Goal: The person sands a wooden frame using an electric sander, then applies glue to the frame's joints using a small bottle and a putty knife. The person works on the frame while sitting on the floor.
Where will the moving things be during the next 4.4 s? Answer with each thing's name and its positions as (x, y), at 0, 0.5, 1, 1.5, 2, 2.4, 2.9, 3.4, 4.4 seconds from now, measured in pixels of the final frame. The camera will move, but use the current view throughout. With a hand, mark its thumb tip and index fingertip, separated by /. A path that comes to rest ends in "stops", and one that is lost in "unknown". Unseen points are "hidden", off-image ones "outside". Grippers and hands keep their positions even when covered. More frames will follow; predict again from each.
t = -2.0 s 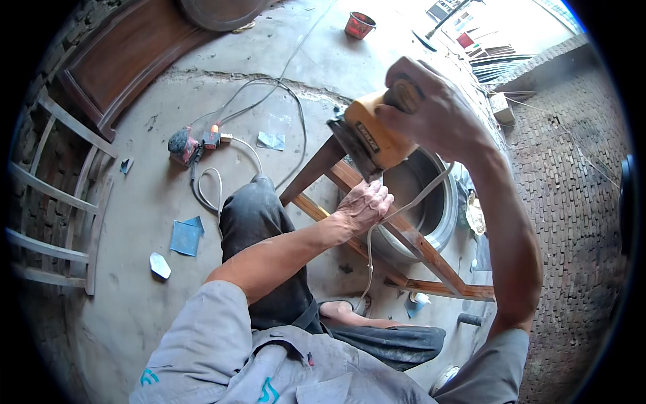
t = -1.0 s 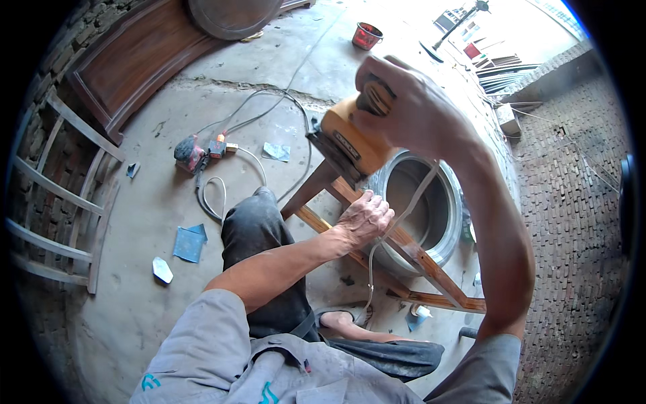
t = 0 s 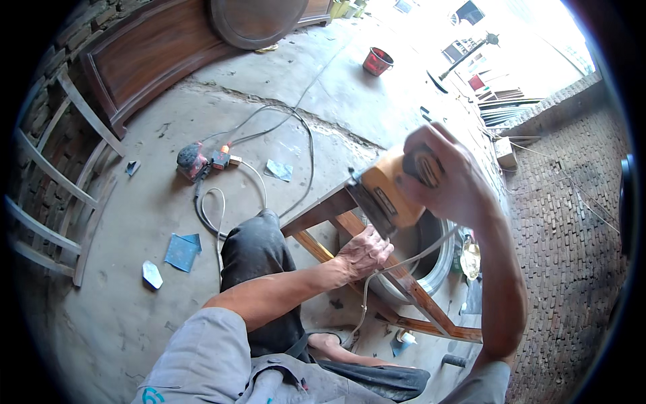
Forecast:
yellow electric sander: (394, 190) (383, 145) (397, 176) (385, 227) (370, 193) (395, 209) (383, 153) (365, 178) (433, 316)
brown wooden frame: (389, 273) (383, 269) (380, 270) (373, 277) (363, 271) (386, 265) (388, 266) (384, 268) (390, 286)
left hand: (381, 254)/(382, 248) (381, 251)/(381, 248) (380, 250)/(379, 245) (382, 247)/(386, 238) (394, 244)/(402, 232) (384, 245)/(383, 244) (386, 245)/(386, 241) (375, 245)/(379, 242) (375, 285)/(381, 269)
right hand: (408, 175)/(413, 154) (393, 115)/(389, 113) (414, 157)/(423, 143) (396, 243)/(412, 229) (374, 218)/(367, 200) (395, 229)/(393, 213) (366, 121)/(363, 97) (356, 145)/(358, 124) (444, 305)/(454, 302)

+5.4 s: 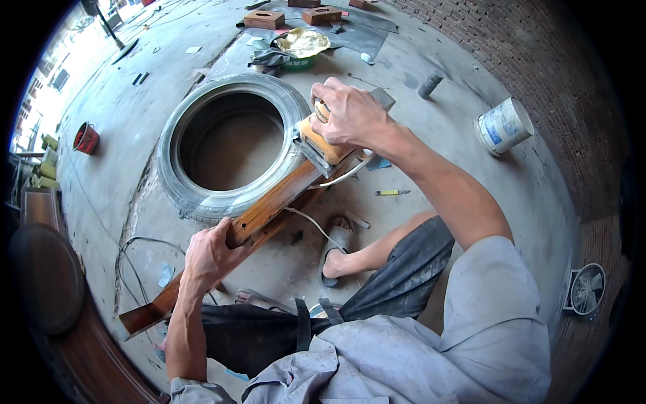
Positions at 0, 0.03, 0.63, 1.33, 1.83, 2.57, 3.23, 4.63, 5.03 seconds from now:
yellow electric sander: (323, 139) (325, 141) (325, 140) (286, 183) (319, 145) (309, 152) (323, 132) (323, 136) (264, 199)
brown wooden frame: (260, 217) (261, 218) (259, 219) (254, 224) (255, 221) (258, 220) (254, 222) (257, 219) (249, 225)
right hand: (318, 119)/(324, 104) (319, 120)/(325, 105) (315, 118)/(324, 103) (276, 159)/(283, 132) (311, 127)/(316, 105) (301, 133)/(306, 110) (309, 112)/(316, 91) (306, 115)/(312, 93) (246, 174)/(251, 148)

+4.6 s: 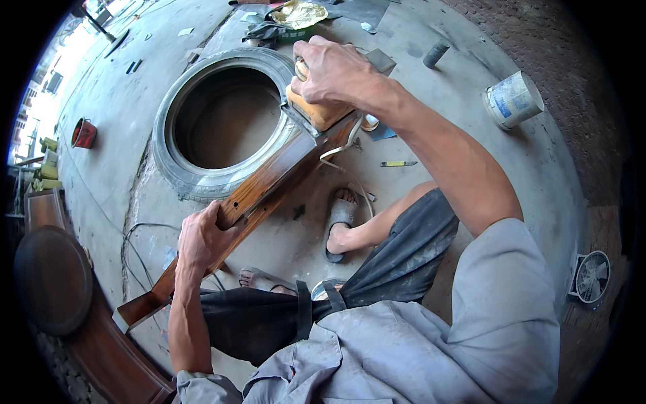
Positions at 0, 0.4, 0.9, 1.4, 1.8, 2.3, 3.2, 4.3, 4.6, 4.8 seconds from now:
yellow electric sander: (315, 104) (252, 175) (314, 104) (298, 135) (261, 156) (248, 163) (241, 188) (227, 203) (233, 199) (225, 211)
brown wooden frame: (250, 197) (242, 203) (254, 193) (248, 198) (244, 203) (240, 214) (268, 183) (263, 168) (263, 168) (254, 185)
left hand: (238, 224)/(220, 216) (235, 226)/(218, 218) (236, 226)/(221, 216) (234, 227)/(217, 219) (234, 229)/(217, 220) (215, 192)/(207, 169) (238, 198)/(226, 152) (221, 227)/(207, 178) (227, 224)/(217, 174) (217, 232)/(207, 186)
right hand: (294, 83)/(301, 60) (231, 151)/(236, 123) (294, 82)/(302, 60) (285, 113)/(299, 89) (262, 149)/(264, 118) (246, 171)/(253, 128) (350, 124)/(344, 100) (385, 85)/(372, 67) (383, 74)/(370, 54) (355, 52)/(369, 51)

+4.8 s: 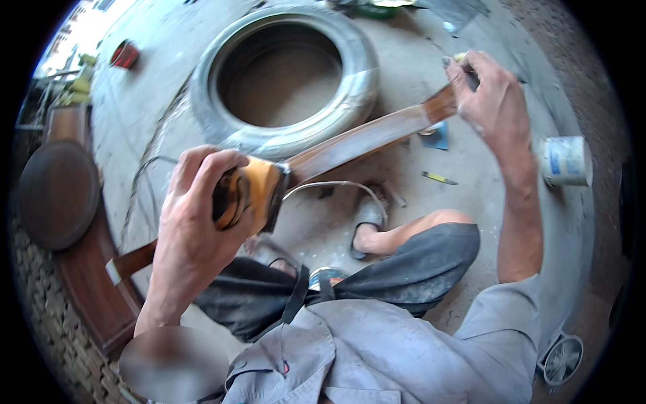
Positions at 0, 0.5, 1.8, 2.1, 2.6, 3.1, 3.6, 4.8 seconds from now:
yellow electric sander: (252, 195) (234, 211) (333, 153) (276, 192) (327, 155) (260, 202) (365, 148) (303, 172)
brown wooden frame: (293, 172) (277, 180) (279, 184) (282, 178) (283, 176) (290, 174) (286, 177) (267, 199)
left hand: (238, 213)/(238, 163) (227, 215)/(213, 182) (336, 153)/(336, 120) (275, 189)/(270, 157) (325, 157)/(330, 123) (253, 204)/(250, 174) (360, 150)/(372, 111) (307, 147)/(312, 118)
right hand: (451, 62)/(465, 67) (422, 51)/(442, 64) (420, 45)/(437, 57) (422, 44)/(438, 55) (419, 45)/(434, 54) (420, 45)/(434, 50) (419, 43)/(433, 51) (417, 50)/(429, 50)

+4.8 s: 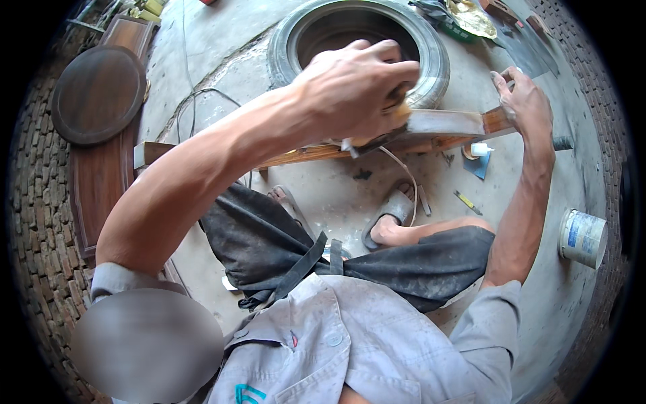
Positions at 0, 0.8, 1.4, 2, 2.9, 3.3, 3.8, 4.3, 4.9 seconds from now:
yellow electric sander: (378, 123) (331, 120) (294, 146) (287, 152) (426, 127) (457, 127) (441, 118) (423, 119) (368, 129)
brown wooden frame: (323, 146) (316, 135) (333, 129) (332, 130) (368, 145) (375, 141) (363, 143) (362, 141) (354, 134)
left hand: (390, 104)/(404, 82) (354, 164)/(373, 147) (300, 184)/(315, 168) (291, 186)/(301, 171) (422, 118)/(437, 94) (470, 119)/(480, 98) (444, 118)/(457, 93) (425, 116)/(439, 92) (363, 125)/(374, 97)

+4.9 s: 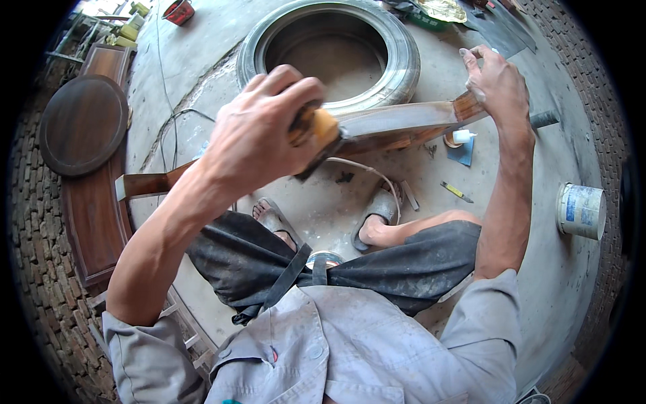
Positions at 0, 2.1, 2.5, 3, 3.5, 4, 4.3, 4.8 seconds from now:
yellow electric sander: (318, 135) (327, 129) (407, 114) (267, 142) (190, 171) (190, 172) (191, 175) (192, 178)
brown wooden frame: (318, 141) (276, 152) (293, 146) (224, 169) (198, 186) (198, 188) (199, 190) (197, 195)
left hand: (313, 132)/(319, 102) (114, 173)/(137, 161) (115, 168)/(136, 162) (151, 157)/(161, 151) stops
right hand: (465, 50)/(475, 56) (335, 122)/(327, 92) (417, 115)/(407, 83) (287, 144)/(261, 108) (201, 170)/(179, 144) stops

